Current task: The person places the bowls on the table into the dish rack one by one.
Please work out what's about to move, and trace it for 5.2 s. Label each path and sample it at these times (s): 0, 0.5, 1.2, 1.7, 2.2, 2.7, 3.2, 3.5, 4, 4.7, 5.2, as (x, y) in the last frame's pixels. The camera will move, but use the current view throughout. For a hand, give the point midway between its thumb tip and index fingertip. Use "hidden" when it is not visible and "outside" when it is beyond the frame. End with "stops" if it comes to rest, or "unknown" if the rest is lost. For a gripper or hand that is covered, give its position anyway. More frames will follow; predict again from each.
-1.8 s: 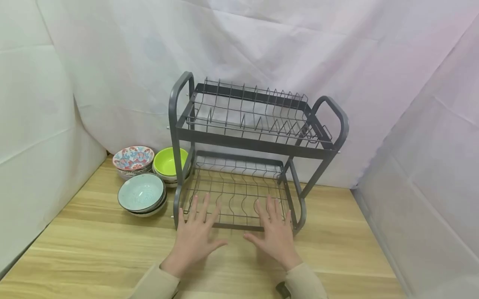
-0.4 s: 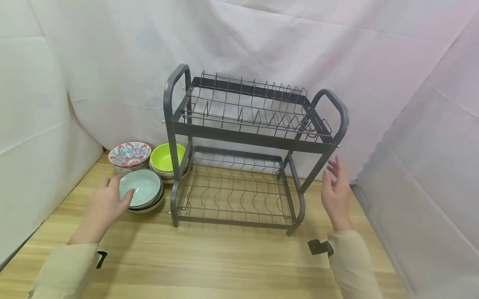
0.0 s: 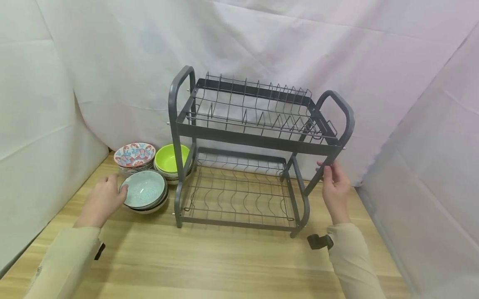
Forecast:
light blue bowl: (143, 189) (143, 190) (143, 189) (144, 189) (144, 189) (141, 189) (139, 194) (143, 205) (159, 219) (197, 225) (218, 222)
left hand: (117, 182) (120, 191) (123, 187) (123, 184) (123, 181) (121, 179) (122, 184) (125, 192) (146, 203) (186, 208) (209, 204)
right hand: (326, 161) (325, 162) (325, 163) (324, 163) (325, 163) (325, 164) (325, 164) (325, 164) (325, 164) (324, 164) (301, 189)

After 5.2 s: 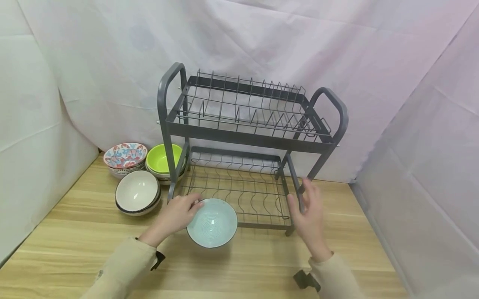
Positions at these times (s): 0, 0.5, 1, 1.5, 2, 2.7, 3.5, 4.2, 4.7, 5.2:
light blue bowl: (212, 223) (223, 224) (222, 228) (227, 225) (225, 219) (219, 221) (218, 211) (215, 179) (219, 160) (215, 160)
left hand: (203, 204) (214, 205) (214, 209) (182, 192) (170, 188) (205, 205) (190, 190) (174, 191) stops
right hand: (295, 187) (243, 215) (240, 222) (246, 219) (244, 214) (235, 214) (225, 235) (224, 188) (228, 160) (228, 162)

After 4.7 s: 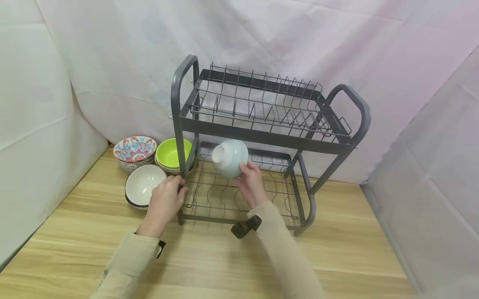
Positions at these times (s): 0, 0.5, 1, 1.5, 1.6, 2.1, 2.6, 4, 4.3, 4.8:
light blue bowl: (231, 158) (225, 158) (220, 160) (217, 156) stops
right hand: (239, 158) (238, 159) (233, 163) (228, 160) (226, 160) (225, 160) (222, 160) (265, 181) (299, 191) (339, 159)

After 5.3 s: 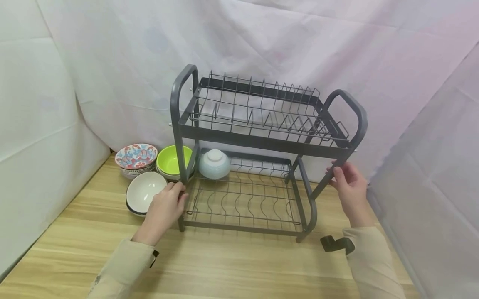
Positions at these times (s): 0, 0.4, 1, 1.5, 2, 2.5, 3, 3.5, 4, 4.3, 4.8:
white bowl with red flowers: (145, 192) (145, 192) (145, 192) (148, 192) (148, 192) (148, 189) (143, 209) (150, 235) (180, 244) (198, 246) (221, 245)
left hand: (184, 194) (159, 178) (135, 179) (134, 180) (134, 179) (134, 174) (132, 191) (144, 211) (176, 219) (197, 221) (219, 221)
right hand: (334, 165) (335, 166) (335, 165) (333, 166) (334, 166) (335, 166) (334, 165) (334, 165) (334, 165) (335, 169) (247, 247)

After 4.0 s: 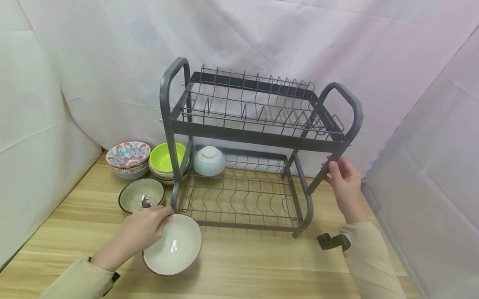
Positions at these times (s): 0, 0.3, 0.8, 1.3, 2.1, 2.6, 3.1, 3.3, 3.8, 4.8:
white bowl with red flowers: (173, 244) (192, 245) (215, 243) (222, 245) (230, 239) (241, 212) (250, 179) (249, 172) (250, 164) (241, 162)
left hand: (170, 218) (192, 220) (215, 219) (223, 220) (204, 191) (177, 189) stops
right hand: (330, 160) (330, 164) (242, 245) (232, 275) (240, 268) (247, 230) (261, 185) (262, 175) (264, 164) (254, 166)

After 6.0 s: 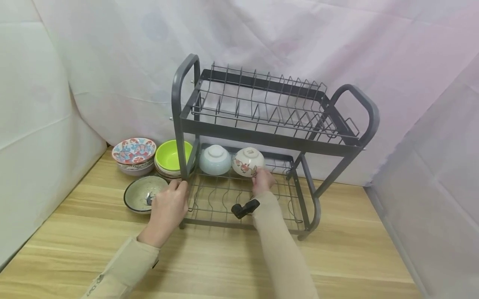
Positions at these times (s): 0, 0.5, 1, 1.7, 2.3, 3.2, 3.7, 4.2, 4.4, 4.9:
left hand: (183, 190) (182, 190) (182, 191) (183, 191) (183, 191) (183, 190) (180, 189) (137, 180) (121, 185) (119, 196)
right hand: (257, 167) (258, 169) (259, 170) (286, 182) (348, 167) (338, 169) stops

